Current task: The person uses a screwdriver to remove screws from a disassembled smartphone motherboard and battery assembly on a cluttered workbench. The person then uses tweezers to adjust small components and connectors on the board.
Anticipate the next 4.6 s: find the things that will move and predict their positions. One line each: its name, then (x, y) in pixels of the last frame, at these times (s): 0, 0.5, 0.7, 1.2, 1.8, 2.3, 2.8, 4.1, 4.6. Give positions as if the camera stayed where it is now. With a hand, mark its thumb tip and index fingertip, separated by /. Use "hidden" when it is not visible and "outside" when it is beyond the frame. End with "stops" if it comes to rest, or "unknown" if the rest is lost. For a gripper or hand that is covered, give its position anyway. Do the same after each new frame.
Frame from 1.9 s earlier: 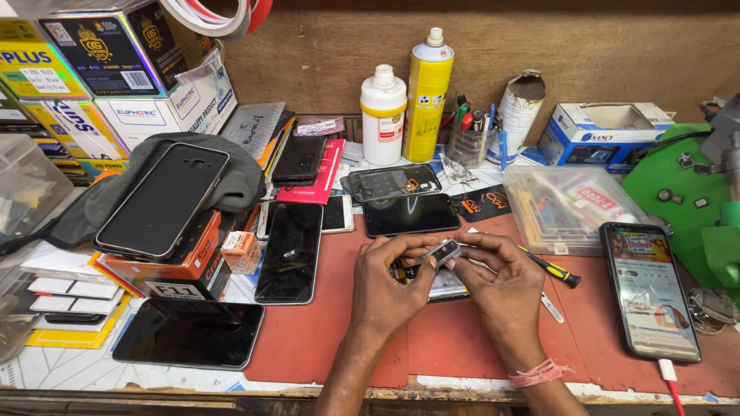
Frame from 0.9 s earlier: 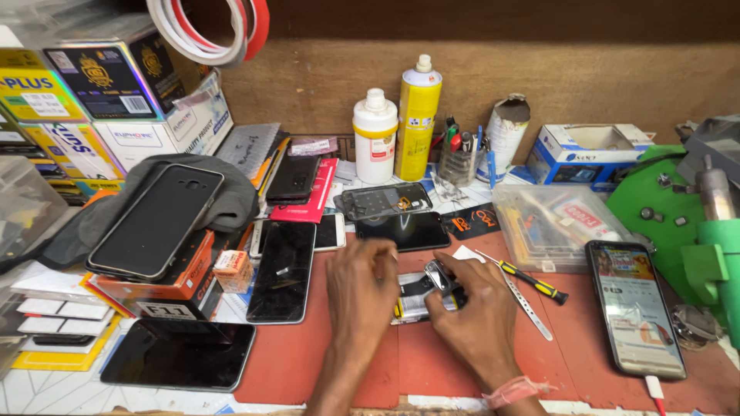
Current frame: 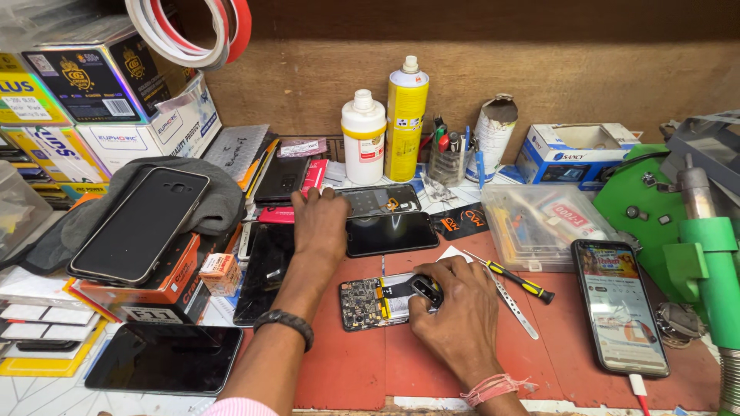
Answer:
small black phone speaker module: (427, 289) (426, 289) (426, 289) (426, 289) (426, 289) (427, 287) (426, 287) (440, 288) (446, 290)
black phone mid-frame: (378, 200) (374, 196) (371, 175) (372, 196) (370, 190) (372, 172) (367, 173) (402, 193) (402, 193)
left hand: (334, 223)/(343, 217) (337, 190)/(339, 187) (328, 187)/(331, 181) (332, 198)/(332, 192) (340, 203)/(350, 197) (347, 197)/(354, 195) (352, 194)/(355, 189) (395, 263)/(388, 258) (385, 225)/(391, 221)
right hand: (422, 300)/(422, 273) (420, 298)/(420, 274) (419, 296)/(420, 274) (417, 298)/(420, 274) (417, 297)/(419, 275) (418, 294)/(419, 272) (420, 295)/(418, 266) (426, 295)/(429, 272) (429, 281)/(431, 260)

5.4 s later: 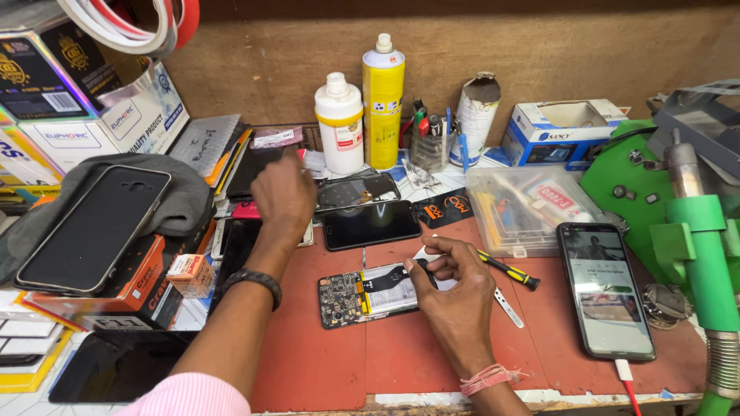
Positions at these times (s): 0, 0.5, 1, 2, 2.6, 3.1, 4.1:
small black phone speaker module: (425, 274) (425, 272) (424, 272) (424, 270) (424, 274) (424, 280) (426, 290)
left hand: (310, 173)/(302, 174) (336, 185)/(336, 184) (358, 182)/(351, 180) (362, 179)/(361, 174) (380, 190)/(372, 188) (349, 198)/(357, 197) (351, 183)/(338, 174)
right hand: (409, 264)/(426, 240) (409, 263)/(423, 244) (409, 263)/(424, 244) (412, 262)/(426, 241) (419, 257)/(434, 238) (426, 262)/(439, 240) (459, 246)/(459, 236)

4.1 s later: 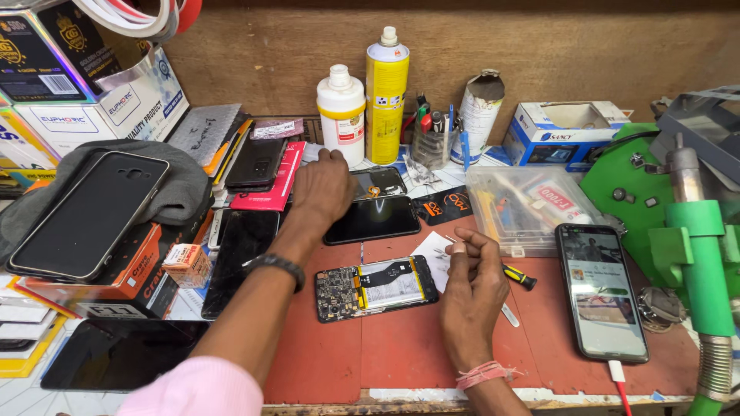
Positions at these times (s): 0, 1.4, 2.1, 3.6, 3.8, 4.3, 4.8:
yellow and black screwdriver: (513, 273) (492, 268) (464, 226) (466, 221) (464, 222) (468, 222) (472, 223)
left hand: (350, 178)/(336, 169) (379, 281)/(383, 269) (403, 333)/(393, 288) (348, 261)/(351, 254) (348, 261)/(352, 254) (412, 328)/(405, 288) (409, 331)/(403, 287)
right hand: (459, 244)/(459, 234) (507, 286)/(516, 269) (464, 226)/(468, 220) (447, 225)/(490, 192) (445, 225)/(486, 192) (447, 227)/(494, 191) (451, 225)/(504, 191)

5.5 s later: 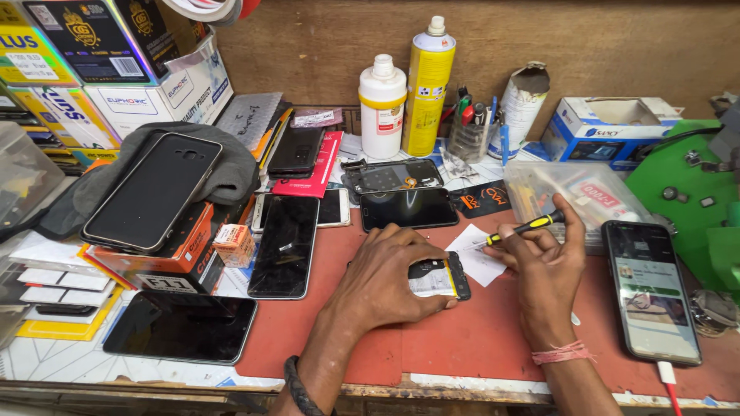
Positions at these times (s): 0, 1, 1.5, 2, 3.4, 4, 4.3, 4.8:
left hand: (447, 309)/(443, 261) (449, 312)/(446, 264) (450, 310)/(438, 234) (448, 308)/(445, 236) (451, 308)/(443, 246) (449, 310)/(454, 258) (450, 309)/(450, 243) (449, 309)/(448, 241)

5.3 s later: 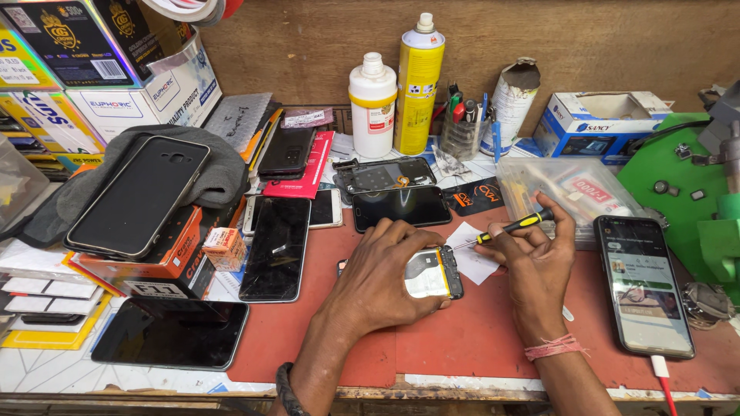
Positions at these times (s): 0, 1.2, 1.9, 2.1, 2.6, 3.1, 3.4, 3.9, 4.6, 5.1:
yellow and black screwdriver: (513, 226) (512, 226) (512, 224) (512, 224) (510, 224) (507, 224) (507, 224) (515, 223) (507, 225) (490, 228)
right hand: (494, 227)/(537, 194) (493, 229)/(536, 194) (490, 228)/(537, 193) (490, 228)/(536, 192) (487, 229)/(534, 189) (483, 229)/(531, 188) (483, 229)/(530, 188) (493, 226)/(543, 190) (484, 229)/(532, 190) (467, 232)/(518, 182)

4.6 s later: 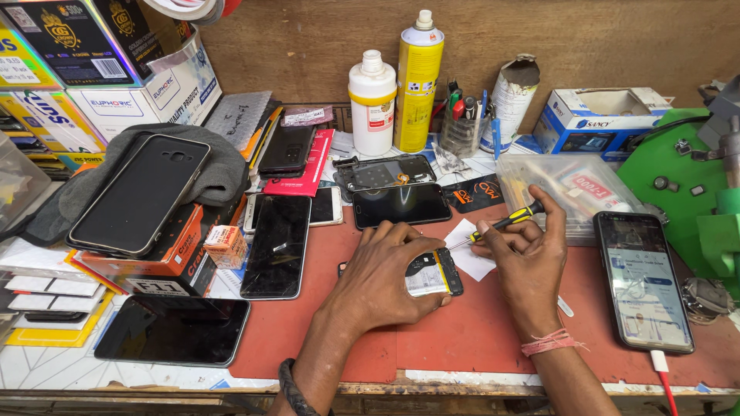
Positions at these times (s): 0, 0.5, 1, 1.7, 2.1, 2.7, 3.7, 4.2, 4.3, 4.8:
yellow and black screwdriver: (505, 222) (488, 225) (481, 224) (460, 214) (475, 212) (472, 217) (461, 220) stops
left hand: (442, 306)/(439, 247) (444, 306)/(442, 253) (441, 307)/(439, 251) (440, 309)/(435, 253) (441, 309)/(435, 255) (438, 268)/(436, 245) (455, 244)/(445, 240) stops
right hand: (483, 226)/(531, 187) (466, 229)/(516, 179) (461, 236)/(506, 179) (453, 231)/(460, 176) (465, 224)/(488, 174) (455, 225)/(481, 178) (605, 274)/(650, 236) (632, 269)/(674, 243) (629, 267)/(670, 242) (628, 276)/(687, 246)

